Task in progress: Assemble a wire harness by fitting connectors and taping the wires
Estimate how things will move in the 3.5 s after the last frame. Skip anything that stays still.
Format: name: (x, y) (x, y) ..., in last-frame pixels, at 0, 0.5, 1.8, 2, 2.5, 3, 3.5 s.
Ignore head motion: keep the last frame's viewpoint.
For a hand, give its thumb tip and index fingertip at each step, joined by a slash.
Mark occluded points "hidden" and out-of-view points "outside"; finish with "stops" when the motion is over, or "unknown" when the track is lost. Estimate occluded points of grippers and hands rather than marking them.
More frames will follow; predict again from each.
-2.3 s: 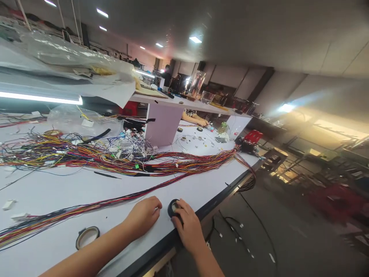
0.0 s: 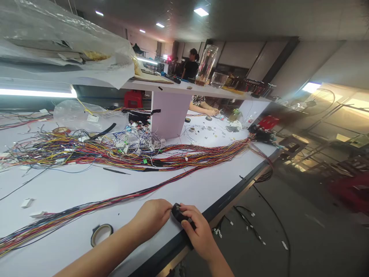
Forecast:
black tape roll: (179, 213) (179, 214) (214, 199) stops
long thin multicolored wire bundle: (145, 192) (145, 192) (151, 190) (151, 193) (165, 196) (192, 188) (211, 191)
left hand: (170, 210)/(175, 213) (168, 209)/(170, 214) (154, 191)/(150, 191) (152, 197)/(148, 197) unknown
right hand: (183, 222)/(179, 217) (184, 222)/(180, 218) (219, 192)/(217, 188) (197, 204)/(193, 194) (206, 163)/(204, 167) (213, 175)/(206, 178) (220, 186)/(212, 188)

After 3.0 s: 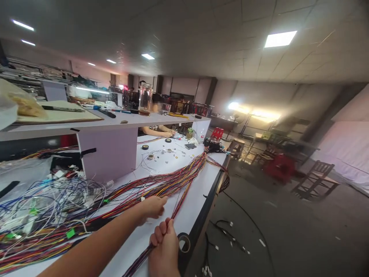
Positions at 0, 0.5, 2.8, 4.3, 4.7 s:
long thin multicolored wire bundle: (157, 241) (182, 228) (181, 215) (156, 221) (156, 228)
left hand: (171, 196)/(166, 205) (192, 200)/(194, 206) (194, 190)/(194, 195) unknown
right hand: (173, 216)/(167, 223) (183, 229)/(177, 232) (179, 224)/(168, 228) (172, 199)/(162, 207) unknown

